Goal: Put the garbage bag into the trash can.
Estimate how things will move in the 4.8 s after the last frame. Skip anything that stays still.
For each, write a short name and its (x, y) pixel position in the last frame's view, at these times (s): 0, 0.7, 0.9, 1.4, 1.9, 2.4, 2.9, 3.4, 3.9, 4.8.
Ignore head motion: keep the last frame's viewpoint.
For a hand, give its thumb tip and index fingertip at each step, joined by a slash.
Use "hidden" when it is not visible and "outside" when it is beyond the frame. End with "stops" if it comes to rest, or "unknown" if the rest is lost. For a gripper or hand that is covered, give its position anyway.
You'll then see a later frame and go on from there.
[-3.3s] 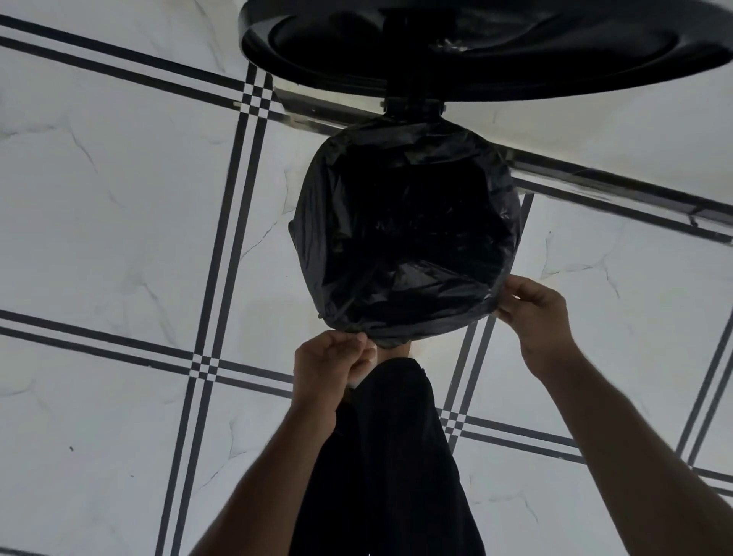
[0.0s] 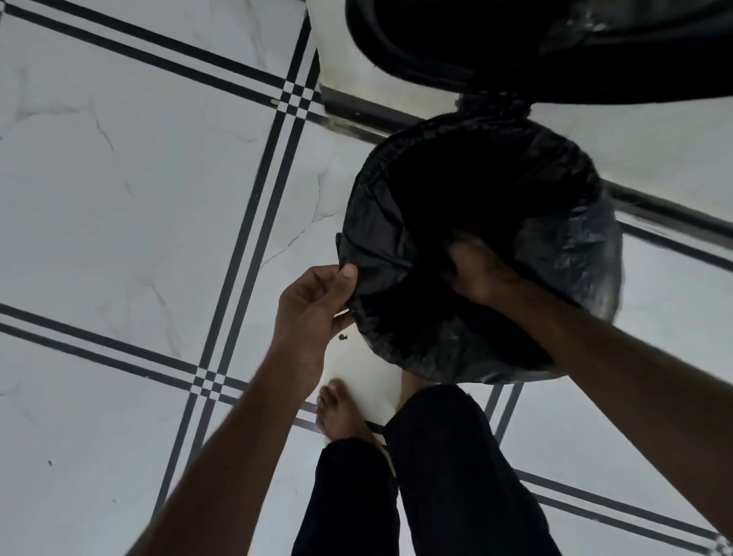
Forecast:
left hand: (355, 269)/(355, 281) (336, 238)/(322, 234) (403, 210)/(393, 204) (363, 184)/(397, 158) (351, 290)/(334, 276) (355, 301)/(363, 291) (403, 362)/(406, 352) (375, 345)/(388, 325) (343, 323)/(383, 323) (334, 243)/(365, 262)
right hand: (445, 271)/(439, 242) (638, 242)/(633, 221) (602, 201)/(601, 171) (606, 156)/(574, 179) (614, 300)/(609, 301) (569, 308)/(555, 299) (575, 351)/(556, 329) (552, 336)/(560, 329) (625, 327)/(582, 328) (618, 290)/(590, 290)

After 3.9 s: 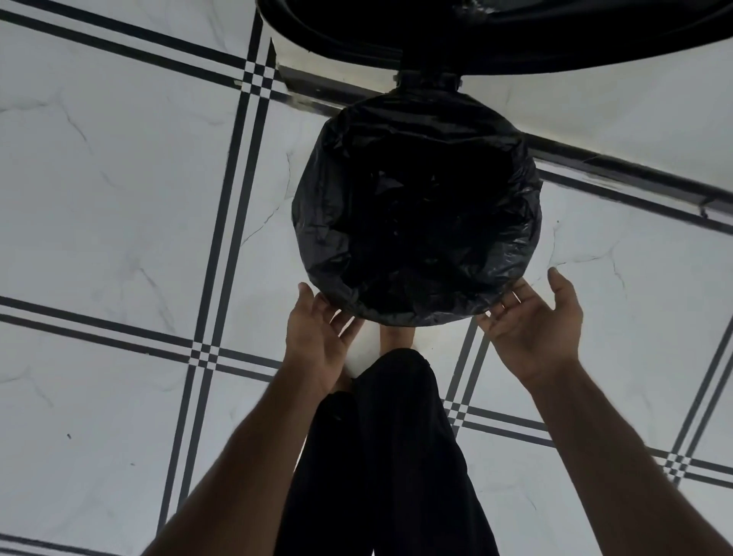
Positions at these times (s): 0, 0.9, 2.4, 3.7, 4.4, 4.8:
left hand: (308, 284)/(345, 283) (291, 214)/(319, 229) (344, 89)/(356, 119) (286, 237)/(323, 245) (289, 261)/(332, 269) (266, 253)/(293, 263)
right hand: (542, 270)/(508, 273) (536, 239)/(515, 241) (504, 110)/(503, 93) (560, 252)/(514, 255) (529, 277)/(480, 274) (549, 277)/(533, 271)

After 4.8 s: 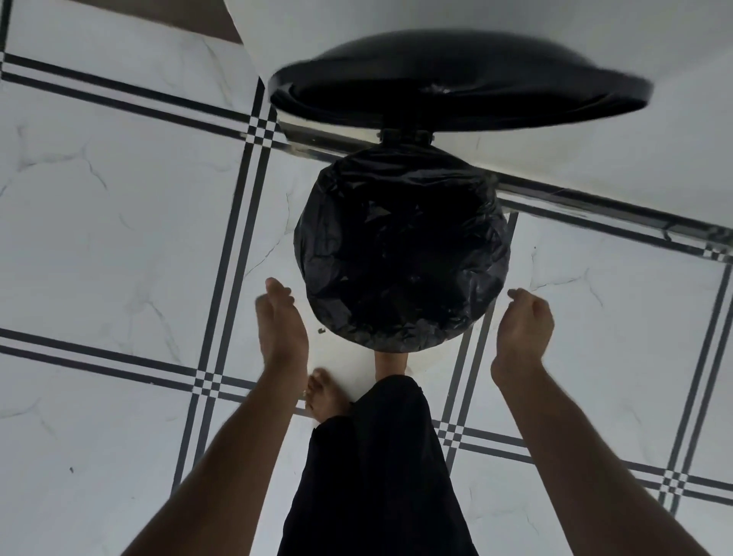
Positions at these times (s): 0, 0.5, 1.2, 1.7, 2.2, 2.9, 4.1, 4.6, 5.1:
black garbage bag: (402, 248) (402, 248) (422, 235) (426, 238) (417, 243) (404, 243) stops
left hand: (270, 282)/(293, 290) (288, 205)/(282, 184) (322, 260)/(308, 266) (323, 259)/(307, 267) (282, 243)/(308, 257) (291, 290)/(334, 303) (289, 291)/(334, 300) (270, 270)/(302, 283) (294, 158)/(331, 200)
right hand: (520, 296)/(506, 291) (503, 230)/(488, 213) (388, 243)/(386, 230) (396, 261)/(388, 218) (349, 261)/(356, 251) (490, 293)/(486, 290) (521, 279)/(486, 287) (533, 268)/(527, 266) (492, 161)/(479, 185)

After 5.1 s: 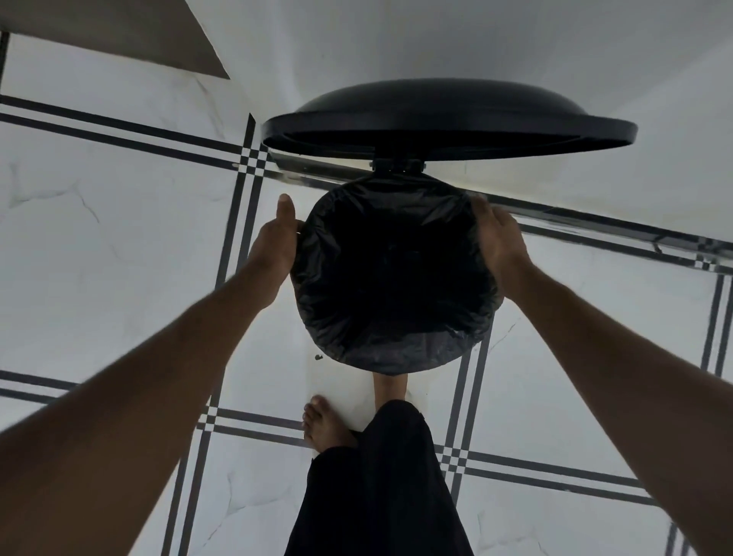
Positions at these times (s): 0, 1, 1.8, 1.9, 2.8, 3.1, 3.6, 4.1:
black trash can lid: (447, 122) (447, 122) (447, 122) (447, 122) (447, 122) (447, 122) (407, 233) (394, 263)
left hand: (283, 195)/(321, 234) (251, 260)/(267, 277) (274, 300)/(314, 309) (273, 302)/(316, 310) (274, 294)/(313, 309) (255, 257)/(273, 265) (298, 231)/(297, 219) (327, 303)/(300, 263)
right hand: (476, 191)/(466, 213) (522, 231)/(518, 232) (471, 355)/(435, 365) (472, 346)/(426, 350) (508, 309)/(476, 311) (558, 254)/(549, 243) (556, 260)/(547, 244) (474, 341)/(485, 299)

